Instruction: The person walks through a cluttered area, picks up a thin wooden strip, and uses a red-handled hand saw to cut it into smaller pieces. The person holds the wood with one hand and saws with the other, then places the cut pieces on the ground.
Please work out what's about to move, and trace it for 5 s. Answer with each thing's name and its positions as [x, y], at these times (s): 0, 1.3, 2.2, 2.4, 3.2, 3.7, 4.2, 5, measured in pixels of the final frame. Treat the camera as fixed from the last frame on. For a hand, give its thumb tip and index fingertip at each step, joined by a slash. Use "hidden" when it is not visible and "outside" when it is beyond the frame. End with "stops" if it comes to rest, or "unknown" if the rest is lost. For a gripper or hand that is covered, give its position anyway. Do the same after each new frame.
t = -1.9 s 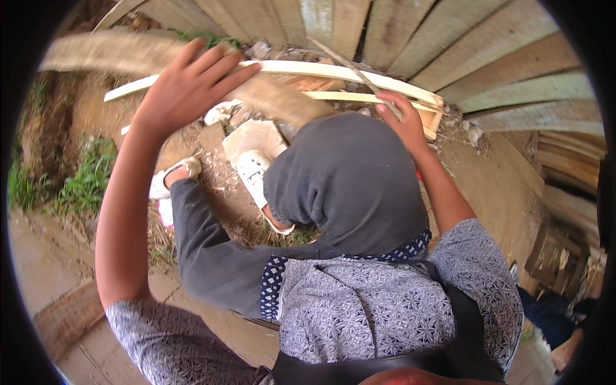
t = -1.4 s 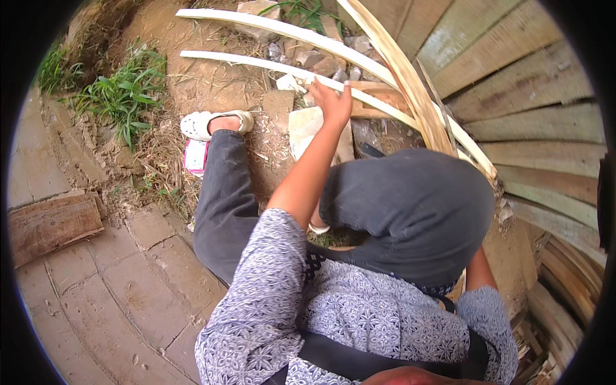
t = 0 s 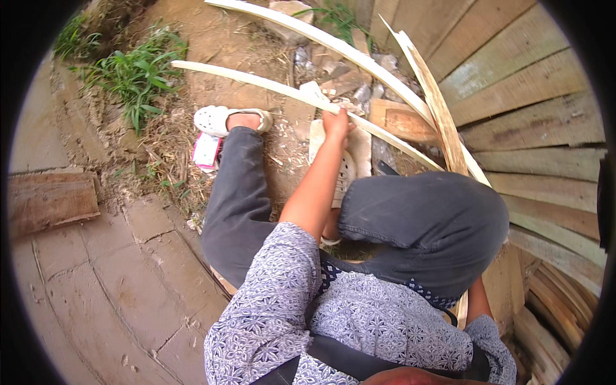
long tapered wooden strip: [361, 60] [379, 70] [346, 93] [335, 66] [255, 4] [91, 99] [31, 204] [177, 171]
rough brown wooden plank: [447, 133] [402, 154] stops
thin pale wooden strip: [335, 110] [383, 109] stops
left hand: [345, 106]/[344, 107] [395, 153]/[385, 148] [351, 76]/[353, 85] [354, 57]/[352, 64] unknown
right hand: [459, 239]/[467, 231] [432, 125]/[437, 111] [446, 186]/[443, 180] [453, 188]/[449, 175] [498, 177]/[487, 169] [471, 222]/[464, 220] [469, 228]/[461, 223] [350, 239]/[345, 228]

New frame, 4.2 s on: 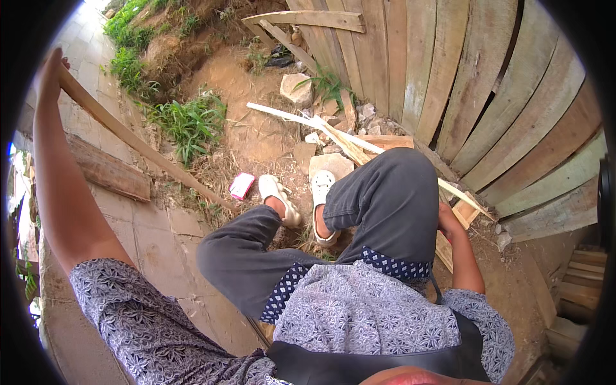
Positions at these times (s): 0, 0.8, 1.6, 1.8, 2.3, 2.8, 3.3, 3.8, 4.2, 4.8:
long tapered wooden strip: [135, 142] [220, 155] [277, 186] [279, 188] [284, 183] [283, 176] [216, 137] [148, 99] [107, 77] [332, 23]
right hand: [427, 205]/[423, 206] [330, 228]/[328, 222] [340, 238]/[336, 242] [340, 227]/[336, 232] [303, 165]/[307, 161] [422, 165]/[420, 164] [399, 57]/[394, 60] outside [514, 3]/[497, 3] unknown

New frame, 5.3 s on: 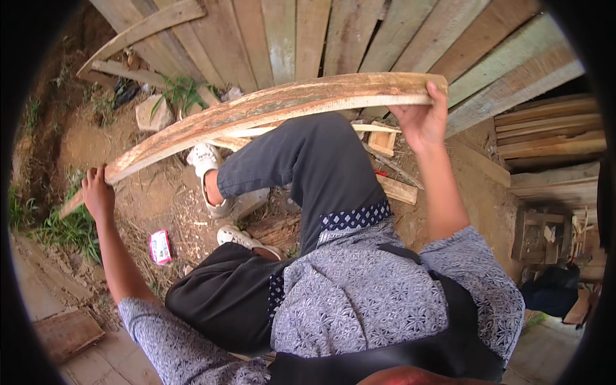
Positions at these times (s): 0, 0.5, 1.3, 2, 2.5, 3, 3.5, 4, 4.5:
long tapered wooden strip: [231, 116] [224, 169] [238, 177] [220, 160] [173, 139] [212, 143] [174, 124] [162, 158] [192, 145]
red-handled hand saw: [380, 173] [380, 173] [380, 173] [380, 173] [380, 173] [380, 173] [380, 173] [330, 173] [331, 175]
left hand: [100, 184]/[97, 166] [196, 186]/[191, 151] [252, 180]/[233, 150] [237, 182]/[178, 120] [166, 167]/[135, 128] [153, 161]/[152, 140] [141, 149]/[133, 133] [136, 163]/[129, 150] [145, 156]/[139, 142]
right hand: [429, 82]/[405, 75] [329, 163]/[316, 155] [296, 222]/[280, 170] [298, 185]/[294, 130] [312, 108]/[314, 97] [337, 136]/[332, 107] [354, 193]/[354, 189] [341, 176]/[341, 162] [371, 174]/[376, 167]

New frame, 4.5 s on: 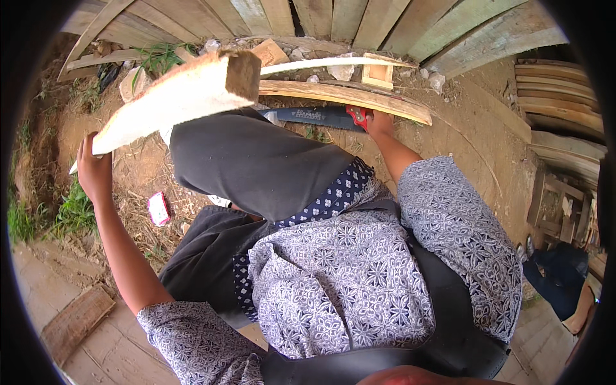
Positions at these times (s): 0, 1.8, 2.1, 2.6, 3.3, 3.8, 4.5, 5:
long tapered wooden strip: [149, 111] [145, 104] [143, 108] [143, 85] [167, 76] [171, 74] [174, 71] [125, 100]
red-handled hand saw: [327, 116] [239, 30] [226, 39] [253, 25] [259, 31] [259, 30] [261, 23] outside
left hand: [104, 138]/[97, 126] [154, 98]/[152, 91] [157, 107]/[150, 95] [143, 106]/[121, 86] [190, 117]/[193, 94] [191, 107]/[196, 90] [186, 113]/[185, 97] [127, 106]/[127, 102]
right hand: [370, 115]/[377, 108] [265, 16]/[290, 36] [285, 48]/[301, 47] [271, 17]/[299, 20] [265, 16]/[296, 18] [265, 16]/[295, 20] [269, 12]/[295, 17] [262, 9]/[280, 11]

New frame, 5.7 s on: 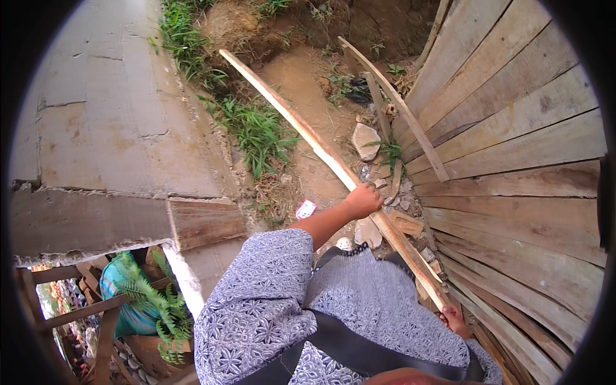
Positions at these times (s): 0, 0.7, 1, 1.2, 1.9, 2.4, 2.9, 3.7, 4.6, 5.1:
long tapered wooden strip: [351, 183] [351, 98] [377, 62] [388, 52] [388, 22] outside outside outside [333, 23] [330, 24]
red-handled hand saw: [446, 318] hidden hidden hidden [355, 92] [313, 23] [287, 14] [317, 4] [346, 8] [365, 9]
left hand: [373, 205]/[374, 201] [366, 118]/[368, 117] [381, 83]/[383, 84] [388, 69]/[391, 70] [386, 22]/[392, 22] outside outside outside [292, 36]/[295, 43] [283, 33]/[281, 41]
right hand: [443, 309]/[443, 307] [402, 271]/[405, 261] [381, 235]/[381, 230] [374, 213]/[375, 208] [343, 90]/[348, 96] [325, 13]/[323, 20] outside/[296, 7] outside/[310, 4] [351, 2]/[351, 6] [375, 4]/[379, 6]

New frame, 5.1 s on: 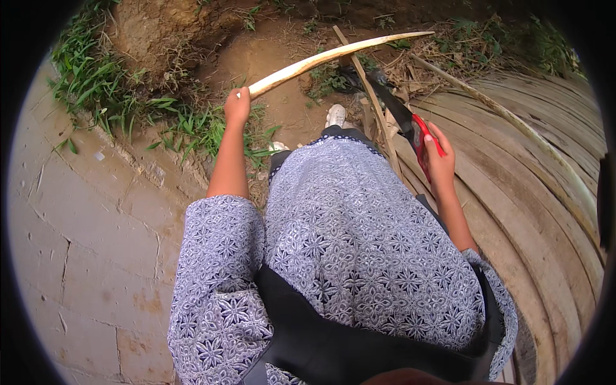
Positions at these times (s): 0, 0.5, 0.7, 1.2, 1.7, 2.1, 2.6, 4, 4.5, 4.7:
long tapered wooden strip: [327, 56] [337, 56] [330, 56] [322, 58] [325, 57] [321, 58] [312, 66] [309, 66] [309, 72] [297, 69]
red-handled hand saw: [404, 120] [338, 90] [314, 91] [296, 93] [295, 98] [292, 102] [291, 113] [246, 122] [239, 127] [236, 125]
left hand: [243, 89]/[243, 92] [234, 85]/[249, 92] [235, 85]/[251, 94] [226, 89]/[250, 96] [243, 83]/[249, 97] [242, 83]/[248, 102] [248, 84]/[248, 102] [230, 96]/[228, 104] [233, 105]/[234, 111] [231, 104]/[231, 108]
right hand: [427, 135]/[429, 121] [368, 112]/[367, 96] [342, 109]/[341, 94] [322, 116]/[322, 99] [320, 131]/[319, 110] [314, 134]/[316, 114] [308, 143]/[313, 123] [260, 156]/[268, 131] [248, 155]/[254, 133] [251, 152]/[256, 132]

